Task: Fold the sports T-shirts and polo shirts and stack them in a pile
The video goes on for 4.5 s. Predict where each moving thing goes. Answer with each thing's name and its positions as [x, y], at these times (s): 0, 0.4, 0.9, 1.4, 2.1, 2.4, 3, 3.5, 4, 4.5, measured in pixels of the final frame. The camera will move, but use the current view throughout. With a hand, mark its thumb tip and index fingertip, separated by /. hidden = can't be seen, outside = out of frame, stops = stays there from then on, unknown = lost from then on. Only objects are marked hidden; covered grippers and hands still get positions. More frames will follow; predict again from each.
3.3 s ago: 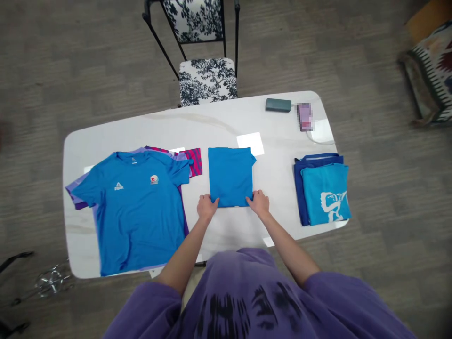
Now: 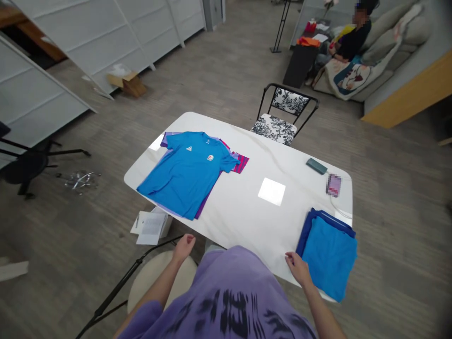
blue T-shirt with chest logos: [189, 171] [187, 171] [187, 170] [185, 168] [186, 167] [186, 166] [245, 195] [265, 205] [264, 193] [270, 188]
right hand: [276, 239]/[278, 223] [232, 230]/[234, 233] [226, 164]/[229, 163] [229, 157]/[231, 157] [225, 161]/[230, 161] [236, 154]/[238, 154] [301, 179]/[301, 180] [288, 188]/[293, 181] [283, 171]/[291, 164] [285, 187]/[295, 181]

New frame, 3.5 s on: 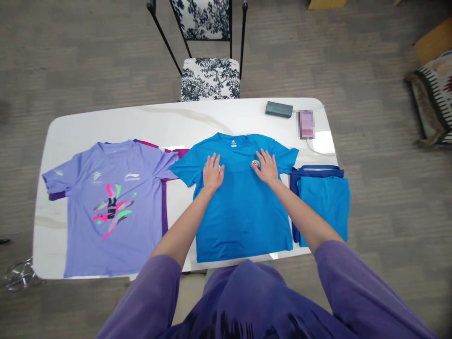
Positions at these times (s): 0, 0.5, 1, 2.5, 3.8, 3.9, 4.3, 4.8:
blue T-shirt with chest logos: [239, 196] [231, 172] [233, 171] [233, 187] [243, 199] [247, 201] [253, 199] [253, 192]
left hand: [224, 167]/[220, 157] [219, 139]/[211, 126] [222, 173]/[213, 157] [170, 154]/[168, 158] [206, 139]/[201, 138] [228, 138]/[223, 137] [251, 146]/[248, 143] [216, 180]/[215, 167]
right hand: [253, 165]/[257, 152] [239, 142]/[245, 127] [249, 169]/[258, 153] [202, 220]/[208, 206] [209, 257]/[207, 249] [220, 256]/[219, 247] [240, 248]/[241, 239] [232, 210]/[233, 203]

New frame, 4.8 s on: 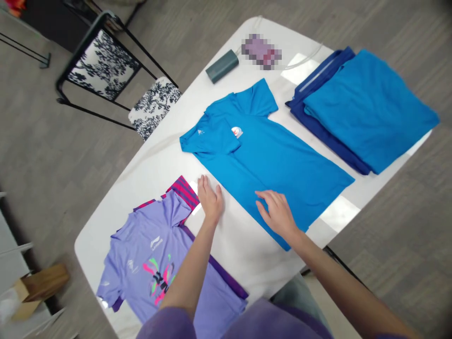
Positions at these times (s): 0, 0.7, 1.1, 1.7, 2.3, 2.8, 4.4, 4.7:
blue T-shirt with chest logos: [265, 162] [253, 167] [253, 167] [246, 167] [250, 162] [250, 162] [264, 170] [254, 179]
left hand: [219, 184]/[208, 173] [223, 190]/[211, 174] [222, 190]/[210, 174] [222, 190]/[210, 174] [222, 191]/[210, 174] [226, 192]/[216, 176] [213, 109]/[216, 118] [206, 139]/[201, 143]
right hand: [259, 201]/[255, 192] [215, 121]/[216, 119] [218, 118]/[219, 116] [174, 136]/[180, 136] [203, 157]/[200, 143] [207, 141]/[206, 121] [337, 210]/[334, 210] [312, 223]/[306, 223]

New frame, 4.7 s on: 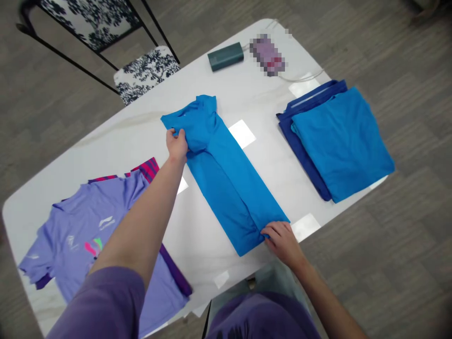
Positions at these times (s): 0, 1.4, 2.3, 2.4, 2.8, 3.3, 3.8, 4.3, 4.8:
blue T-shirt with chest logos: [226, 181] [221, 170] [228, 181] [228, 181] [231, 206] [235, 321] [216, 180] [229, 197] [238, 212]
right hand: [266, 236]/[262, 234] [256, 202]/[250, 189] [270, 202]/[264, 191] [278, 202]/[272, 192] [310, 259]/[313, 271] unknown

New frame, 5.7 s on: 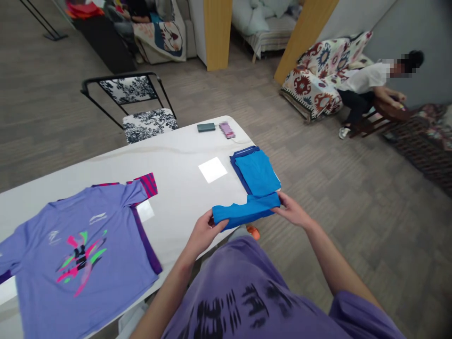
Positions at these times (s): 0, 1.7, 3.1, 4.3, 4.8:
blue T-shirt with chest logos: [246, 209] [259, 168] stops
lavender T-shirt with colorful print: [81, 259] [81, 259] [73, 260] [186, 200] [192, 197]
left hand: [227, 219]/[225, 212] [139, 285]/[138, 286] [121, 297]/[126, 296] [228, 220]/[227, 218] [165, 186]/[154, 183]
right hand: [270, 207]/[268, 198] [196, 235]/[201, 232] [112, 198]/[118, 195] [214, 160]/[213, 155] [201, 161]/[203, 155]

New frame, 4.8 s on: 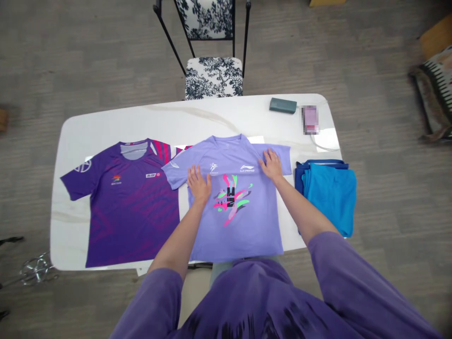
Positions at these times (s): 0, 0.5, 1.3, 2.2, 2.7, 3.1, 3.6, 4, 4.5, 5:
lavender T-shirt with colorful print: [232, 197] [231, 187] [229, 190] [230, 196] [227, 195] [230, 194] [239, 195] [248, 194] [246, 193] [242, 194]
left hand: [209, 177]/[199, 167] [207, 172]/[194, 161] [212, 239]/[212, 221] [156, 179]/[153, 177] unknown
right hand: [261, 161]/[265, 152] [258, 153]/[269, 141] [253, 240]/[264, 227] [189, 265]/[192, 261] [189, 262]/[191, 259] [192, 265]/[194, 262] [223, 268]/[225, 264] [231, 261]/[237, 257] [238, 197]/[240, 194] [249, 153]/[253, 153]

